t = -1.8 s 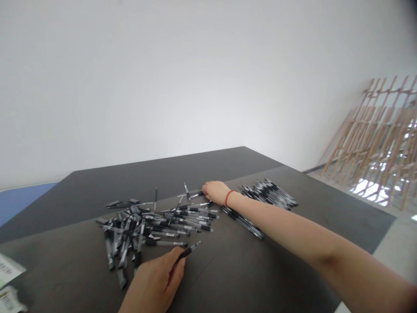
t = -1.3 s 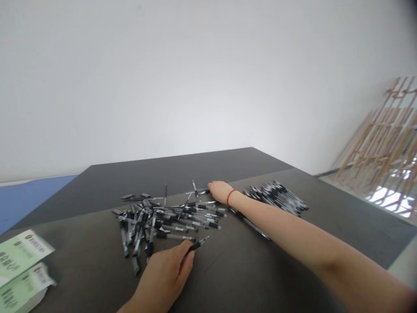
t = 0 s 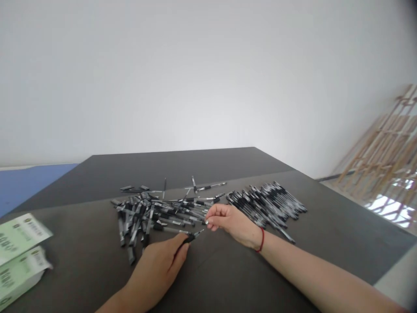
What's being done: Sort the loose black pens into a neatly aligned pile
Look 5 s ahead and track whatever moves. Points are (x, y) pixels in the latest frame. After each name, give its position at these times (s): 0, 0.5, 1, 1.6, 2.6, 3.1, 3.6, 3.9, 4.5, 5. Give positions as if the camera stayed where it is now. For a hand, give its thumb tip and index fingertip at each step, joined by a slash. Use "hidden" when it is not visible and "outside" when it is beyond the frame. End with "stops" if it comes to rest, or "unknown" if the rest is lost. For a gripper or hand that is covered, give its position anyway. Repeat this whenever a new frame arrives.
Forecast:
black gel pen: (189, 239) (187, 241) (190, 243) (189, 247) (190, 247) (185, 242) (186, 241) (188, 245) (201, 236) (237, 216)
small silver pen tip: (207, 223) (201, 236) (203, 238) (200, 243) (203, 240) (200, 232) hidden hidden hidden hidden
clear and black pen cap: hidden hidden hidden hidden hidden (210, 220) (206, 226) (203, 237) (218, 224) (231, 194)
left hand: (186, 245)/(190, 247) (186, 247)/(189, 253) (187, 251)/(188, 257) (187, 253)/(188, 259) (187, 252)/(188, 256) (185, 246)/(188, 249) (186, 246)/(188, 251) (186, 251)/(188, 255) (190, 260)/(197, 250) (188, 256)/(195, 249)
right hand: (206, 222)/(208, 221) (200, 237)/(203, 235) (202, 245)/(203, 243) (202, 245)/(207, 247) (197, 227)/(198, 224) (209, 226)/(208, 224) (204, 233)/(207, 231) (205, 243)/(206, 244) (214, 231)/(212, 229) (227, 194)/(225, 193)

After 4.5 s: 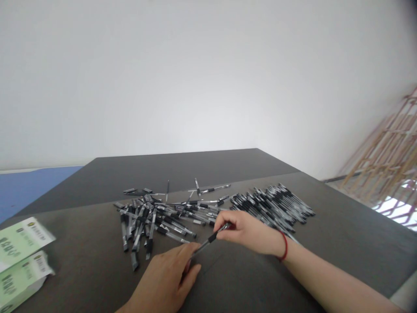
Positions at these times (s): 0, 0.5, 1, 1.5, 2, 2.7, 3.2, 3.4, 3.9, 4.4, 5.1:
black gel pen: (208, 242) (253, 218) (240, 204) (250, 243) stops
black gel pen: hidden hidden hidden hidden hidden (198, 250) (194, 247) (192, 243) (191, 249) (193, 248) (194, 247)
clear and black pen cap: (223, 228) (236, 197) hidden hidden hidden hidden hidden hidden hidden hidden hidden
thin pen ink refill: hidden hidden hidden hidden hidden hidden hidden (210, 202) (214, 226) (204, 237) hidden
left hand: (195, 265)/(202, 255) (193, 261)/(200, 253) (193, 261)/(199, 254) (193, 261)/(199, 255) (192, 258)/(199, 249) (195, 257)/(201, 252) (193, 253)/(198, 258) (192, 249)/(196, 258) (195, 250)/(198, 263) stops
right hand: (219, 235)/(217, 233) (232, 196)/(229, 195) (239, 213)/(233, 205) (225, 202)/(224, 204) (221, 197)/(219, 195) (200, 216)/(197, 218) (189, 200)/(188, 201) (206, 201)/(205, 204) (221, 213)/(219, 217) (221, 223)/(217, 219) (210, 186)/(208, 189)

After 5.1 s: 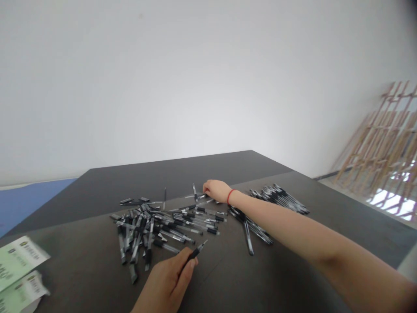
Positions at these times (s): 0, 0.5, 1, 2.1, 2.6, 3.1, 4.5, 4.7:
black gel pen: (194, 254) (194, 254) (194, 255) (198, 255) (205, 248) (211, 248) (209, 250) (210, 252)
left hand: (194, 260)/(197, 271) (194, 260)/(198, 271) (194, 261)/(199, 269) (199, 267)/(196, 266) (206, 266)/(207, 259) (210, 257)/(209, 257) (202, 256)/(206, 248) (202, 259)/(207, 250)
right hand: (207, 191)/(205, 194) (198, 200)/(196, 202) (221, 198)/(220, 199) unknown

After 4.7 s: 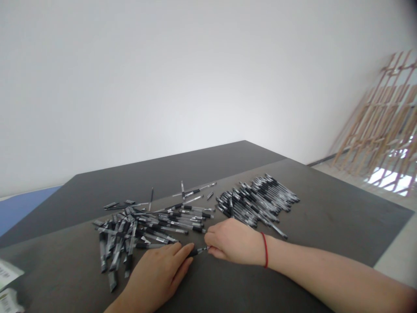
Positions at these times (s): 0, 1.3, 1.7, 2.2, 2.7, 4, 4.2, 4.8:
black gel pen: (195, 252) (194, 251) (194, 252) (195, 252) (194, 250) (187, 243) stops
small silver pen tip: (205, 249) (200, 249) (200, 249) (201, 249) (201, 248) (197, 237) stops
left hand: (187, 259)/(193, 249) (187, 258)/(193, 247) (188, 258)/(193, 248) (189, 258)/(193, 249) (188, 256)/(190, 250) (182, 249)/(186, 244) stops
right hand: (210, 250)/(214, 248) (202, 253)/(203, 250) (201, 253)/(205, 251) (201, 254)/(204, 253) (202, 251)/(206, 250) (203, 212)/(201, 213) (194, 212)/(192, 212) (197, 217)/(196, 216)

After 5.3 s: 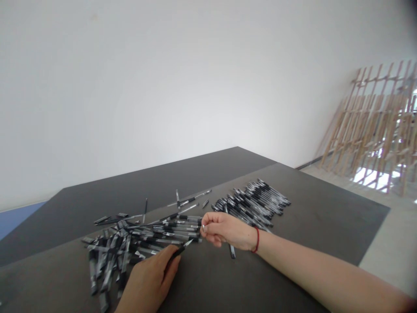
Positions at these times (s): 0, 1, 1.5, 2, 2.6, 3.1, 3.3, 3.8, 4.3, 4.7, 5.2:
black gel pen: (179, 250) (184, 252) (184, 252) (183, 253) (183, 253) (182, 251) (185, 253) (189, 257) (194, 253) (219, 241) hidden
clear and black pen cap: (205, 204) (205, 204) (205, 204) (205, 204) (204, 203) (206, 234) (205, 240) (200, 251) (207, 242) (222, 217) hidden
left hand: (176, 258)/(180, 254) (180, 260)/(186, 252) (180, 260)/(185, 252) (179, 260)/(182, 258) (178, 261)/(180, 262) (177, 259)/(180, 260) (179, 262)/(182, 262) (183, 264)/(186, 259) (184, 264)/(187, 254) (179, 260)/(182, 252) (177, 260)/(181, 260)
right hand: (206, 233)/(205, 228) (204, 247)/(199, 243) (204, 246)/(198, 241) (208, 241)/(204, 241) (205, 204)/(202, 205) (209, 233)/(204, 232) (206, 247)/(201, 244) (200, 256)/(198, 254) (207, 246)/(204, 243) (223, 220)/(220, 222) (219, 225)/(209, 211)

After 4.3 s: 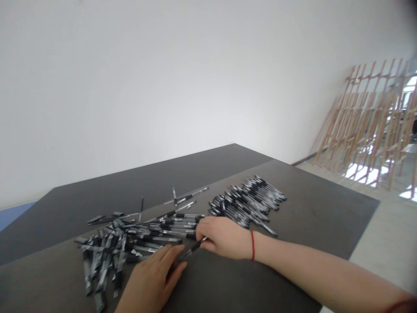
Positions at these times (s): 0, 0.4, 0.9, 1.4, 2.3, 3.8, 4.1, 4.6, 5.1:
black gel pen: (191, 250) (215, 238) hidden hidden (195, 209) (220, 233) stops
black gel pen: hidden hidden hidden hidden hidden (179, 261) (179, 257) (176, 251) (178, 254)
clear and black pen cap: (203, 240) (219, 214) hidden hidden hidden hidden hidden hidden hidden
left hand: (180, 262)/(184, 251) (176, 258)/(179, 250) (174, 257)/(177, 258) (175, 255)/(178, 258) (175, 254)/(179, 255) (181, 266)/(185, 262) (178, 263)/(184, 260) (177, 256)/(181, 254) (178, 259)/(183, 256)
right hand: (204, 243)/(201, 240) (220, 218)/(216, 219) (216, 222)/(205, 208) (212, 214)/(203, 209) (203, 212)/(203, 210) (177, 201)/(178, 198) (180, 196)/(180, 198) (210, 226)/(207, 229) (207, 234)/(206, 236)

